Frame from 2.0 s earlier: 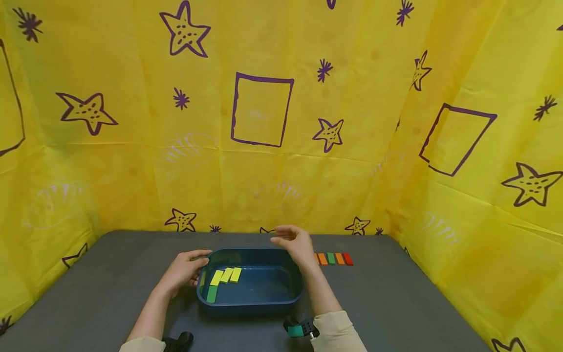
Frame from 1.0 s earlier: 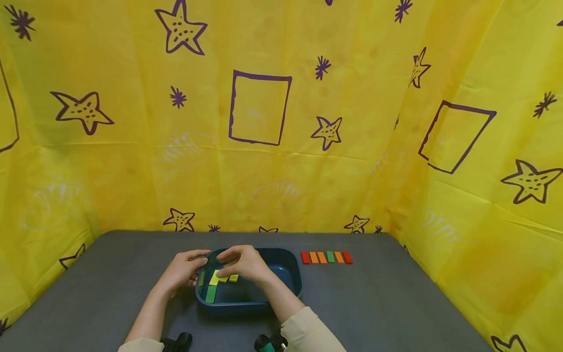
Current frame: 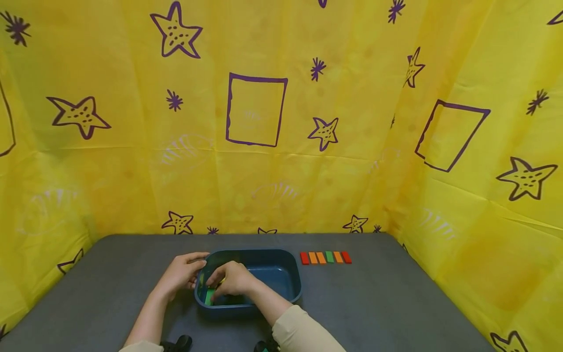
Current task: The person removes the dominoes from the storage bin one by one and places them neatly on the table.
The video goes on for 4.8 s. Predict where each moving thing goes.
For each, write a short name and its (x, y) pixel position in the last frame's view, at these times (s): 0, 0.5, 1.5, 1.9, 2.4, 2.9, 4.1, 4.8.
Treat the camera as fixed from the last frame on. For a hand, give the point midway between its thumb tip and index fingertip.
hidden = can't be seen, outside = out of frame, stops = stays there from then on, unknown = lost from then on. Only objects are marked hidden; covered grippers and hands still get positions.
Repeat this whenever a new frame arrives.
green domino: (208, 297) (210, 298) (213, 288) (219, 271) (236, 258) (267, 234) (322, 224) (351, 232)
right hand: (203, 298) (203, 300) (206, 292) (212, 274) (232, 259) (265, 234) (323, 225) (354, 236)

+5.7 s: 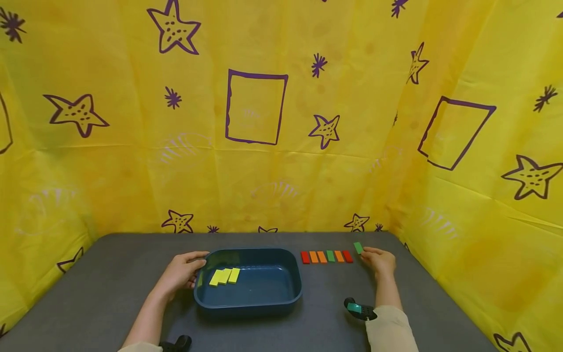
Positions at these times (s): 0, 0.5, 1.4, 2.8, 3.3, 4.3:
right hand: (362, 253) (359, 260) (360, 261) (328, 227) (298, 227) (243, 251)

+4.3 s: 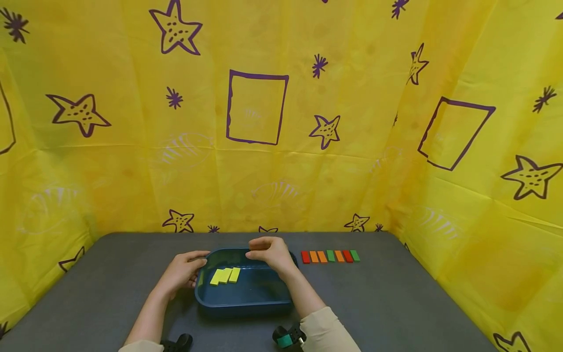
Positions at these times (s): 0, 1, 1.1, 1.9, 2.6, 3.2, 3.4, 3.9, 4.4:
yellow domino: (235, 275) (235, 274) (235, 274) (235, 276) (236, 268) (235, 259) (239, 255) (258, 246) (288, 239)
right hand: (243, 251) (229, 274) (229, 276) (229, 279) (230, 271) (231, 261) (234, 256) (254, 246) (286, 239)

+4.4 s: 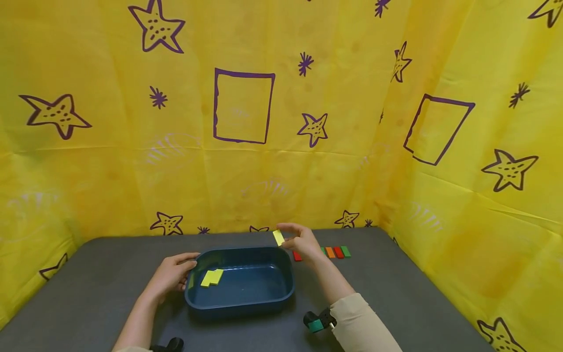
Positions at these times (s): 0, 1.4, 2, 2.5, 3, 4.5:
yellow domino: (279, 238) (353, 246) (354, 250) (354, 251) (353, 250) hidden
right hand: (277, 238) (355, 247) (355, 249) (355, 250) (354, 251) (324, 229)

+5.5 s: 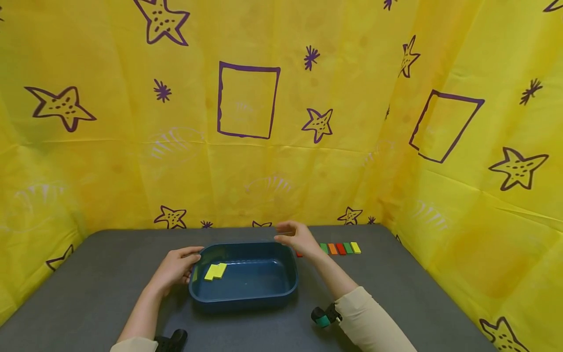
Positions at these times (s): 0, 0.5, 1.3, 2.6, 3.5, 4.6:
right hand: (271, 234) (240, 245) (216, 263) (215, 275) (216, 274) (214, 264)

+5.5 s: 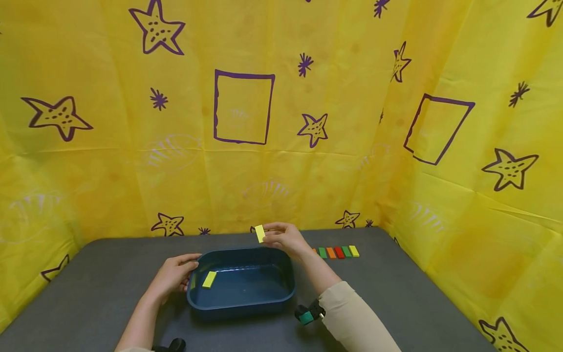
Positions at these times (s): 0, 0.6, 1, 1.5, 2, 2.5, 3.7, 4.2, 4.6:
yellow domino: (260, 234) (313, 233) (342, 237) (359, 245) (362, 249) stops
right hand: (259, 235) (313, 235) (343, 240) (362, 249) (367, 253) (367, 253) (351, 237) (318, 229) (292, 231)

